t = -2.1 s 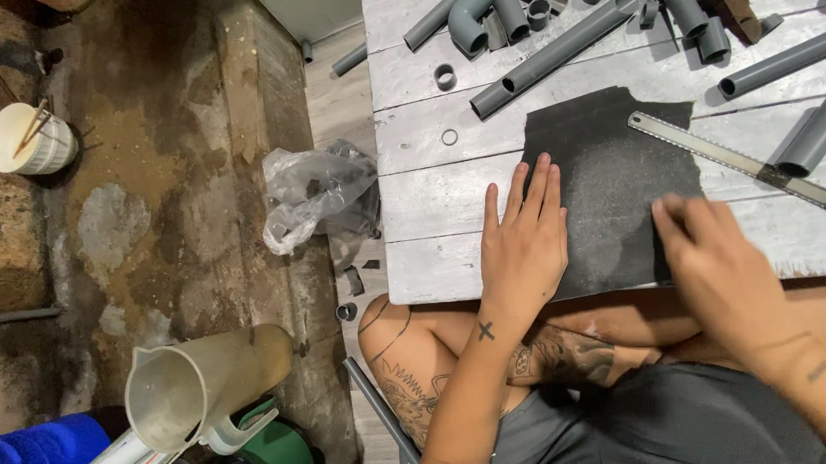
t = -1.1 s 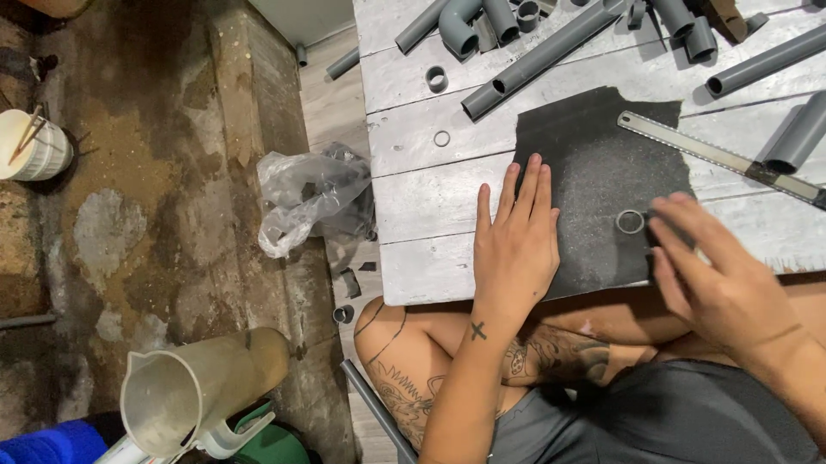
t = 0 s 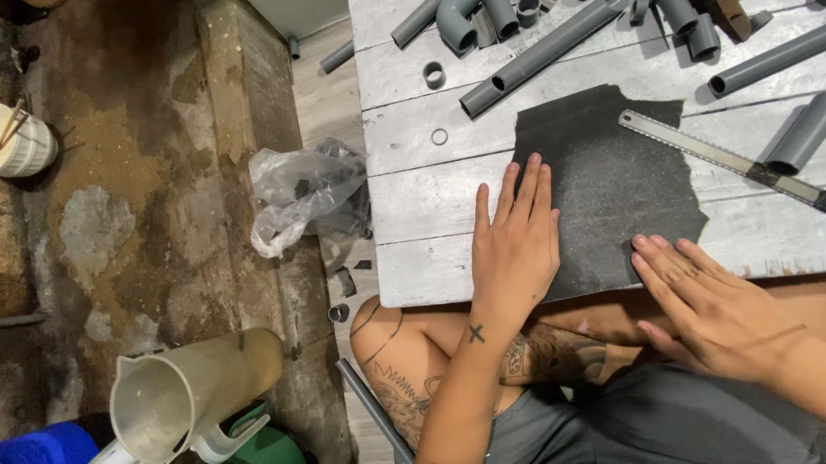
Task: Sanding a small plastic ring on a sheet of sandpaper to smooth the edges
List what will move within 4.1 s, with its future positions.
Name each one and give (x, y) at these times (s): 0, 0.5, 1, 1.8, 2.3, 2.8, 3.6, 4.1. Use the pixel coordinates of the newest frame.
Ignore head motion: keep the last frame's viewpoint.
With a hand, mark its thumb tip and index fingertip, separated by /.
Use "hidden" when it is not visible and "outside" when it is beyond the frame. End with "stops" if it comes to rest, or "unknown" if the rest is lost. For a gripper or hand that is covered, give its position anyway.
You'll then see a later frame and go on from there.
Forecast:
small gray plastic ring: hidden hidden hidden hidden (643, 182) (642, 182) (639, 233) hidden
right hand: (638, 327)/(634, 258) (599, 249)/(604, 170) (572, 317)/(577, 234) (561, 269)/(569, 192) (644, 253)/(655, 178) (621, 253)/(640, 178) (653, 315)/(631, 230) (565, 286)/(563, 185)

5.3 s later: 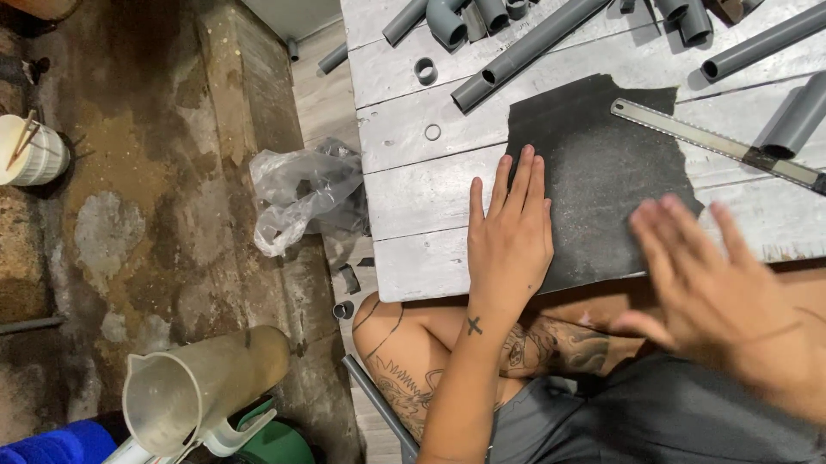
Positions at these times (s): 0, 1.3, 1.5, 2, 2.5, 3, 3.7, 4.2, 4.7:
left hand: (545, 201)/(539, 158) (545, 200)/(539, 157) (545, 199)/(539, 156) (546, 197)/(540, 154) (545, 201)/(539, 157) (545, 199)/(540, 156) (548, 198)/(542, 155) (528, 215)/(542, 157) (537, 200)/(529, 157)
right hand: (611, 337)/(633, 212) (623, 310)/(600, 242) (627, 315)/(604, 239) (621, 302)/(599, 242) (602, 243)/(597, 163) (576, 247)/(578, 174) (606, 283)/(625, 207) (580, 279)/(570, 214) (573, 208)/(574, 138)

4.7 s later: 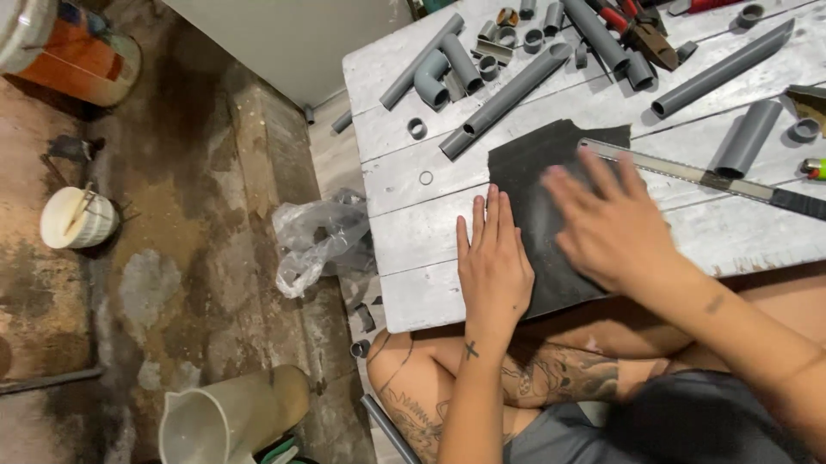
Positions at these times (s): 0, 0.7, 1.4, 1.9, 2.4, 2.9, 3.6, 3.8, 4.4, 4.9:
black sandpaper sheet: (549, 213) (624, 184) (565, 210) stops
left hand: (515, 231)/(504, 194) (507, 258)/(517, 195) (433, 249)/(463, 213) (442, 248)/(444, 249) (334, 308)/(334, 289) (317, 327)/(309, 278) (433, 313)/(393, 246) (421, 234)/(382, 183) (524, 251)/(498, 191) (550, 262)/(541, 231)
right hand: (551, 236)/(543, 175) (553, 234)/(536, 181) (585, 266)/(595, 259) (543, 256)/(536, 250) (456, 248)/(436, 233) (399, 268)/(355, 270) (507, 204)/(404, 216) (618, 210)/(454, 217) (693, 224)/(535, 193) (574, 231)/(562, 219)

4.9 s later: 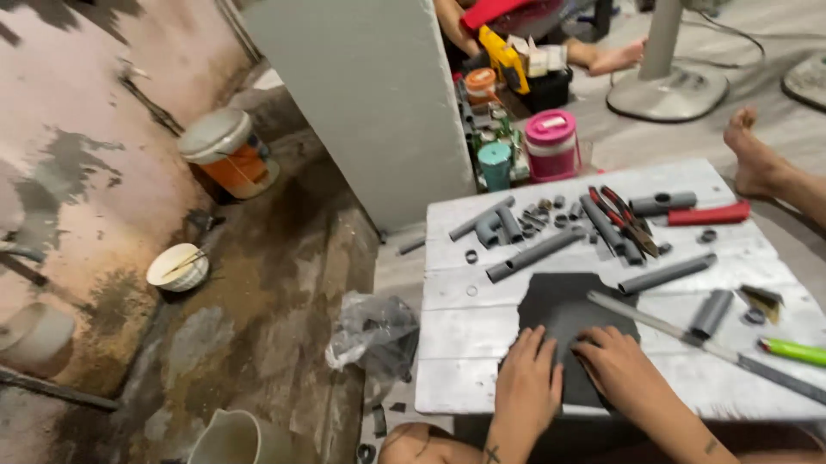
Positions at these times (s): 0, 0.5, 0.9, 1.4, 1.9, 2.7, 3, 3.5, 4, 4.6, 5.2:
small gray plastic ring: hidden (606, 369) (593, 362) hidden hidden hidden hidden (608, 337) (602, 373) hidden hidden
left hand: (557, 366)/(553, 339) (551, 360)/(537, 327) (543, 349)/(532, 318) (550, 354)/(539, 324) (550, 358)/(542, 328) (532, 350)/(525, 323) (577, 341)/(576, 313) (580, 333)/(573, 306) (558, 354)/(550, 323) (551, 355)/(550, 327) (540, 364)/(548, 328)
right hand: (582, 361)/(573, 349) (613, 391)/(603, 370) (612, 390)/(588, 361) (614, 399)/(595, 376) (586, 360)/(585, 356) (579, 373)/(575, 375) (599, 346)/(596, 344) (630, 360)/(617, 347) (613, 392)/(599, 379) (621, 370)/(603, 353) (609, 351)/(589, 337)

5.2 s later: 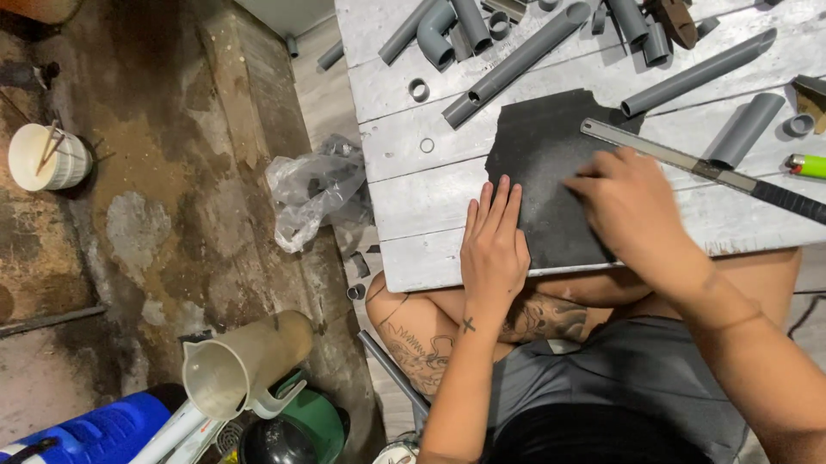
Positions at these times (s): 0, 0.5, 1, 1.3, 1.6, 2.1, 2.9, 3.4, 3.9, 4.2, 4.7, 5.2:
small gray plastic ring: hidden hidden (586, 164) (594, 211) (584, 218) (583, 227) (628, 333) (592, 253) (595, 245) (575, 222) (571, 194) (595, 207)
left hand: (507, 228)/(517, 187) (507, 226)/(516, 187) (508, 227)/(516, 188) (545, 231)/(548, 206) (582, 235)/(579, 223) (567, 227)/(573, 227) (458, 216)/(466, 206) (581, 255)/(568, 240) (577, 247)/(583, 244) (542, 221)/(542, 213) (490, 217)/(511, 173) (494, 215)/(508, 171)
right hand: (586, 194)/(564, 179) (564, 220)/(550, 204) (592, 170)/(587, 153) (606, 228)/(597, 195) (594, 229)/(589, 207) (591, 229)/(588, 229) (656, 332)/(648, 328) (598, 239)/(591, 250) (627, 257)/(599, 238) (582, 240)/(581, 228) (611, 222)/(601, 205) (617, 235)/(593, 210)

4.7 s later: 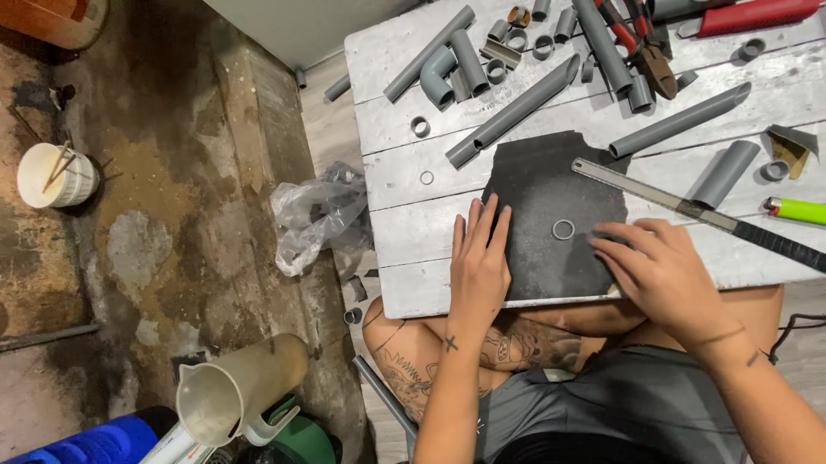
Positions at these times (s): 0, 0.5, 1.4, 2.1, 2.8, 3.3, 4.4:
small gray plastic ring: (563, 229) (587, 242) hidden hidden (564, 232) (565, 224) hidden
left hand: (486, 248)/(507, 208) (490, 247)/(504, 206) (488, 250)/(506, 206) (490, 245)/(505, 205) (497, 243)/(507, 208) stops
right hand: (601, 258)/(592, 241) (608, 269)/(585, 244) (586, 254)/(592, 224) (536, 224)/(539, 227) (570, 239)/(566, 230) (572, 246)/(562, 229) (570, 214)/(557, 204)

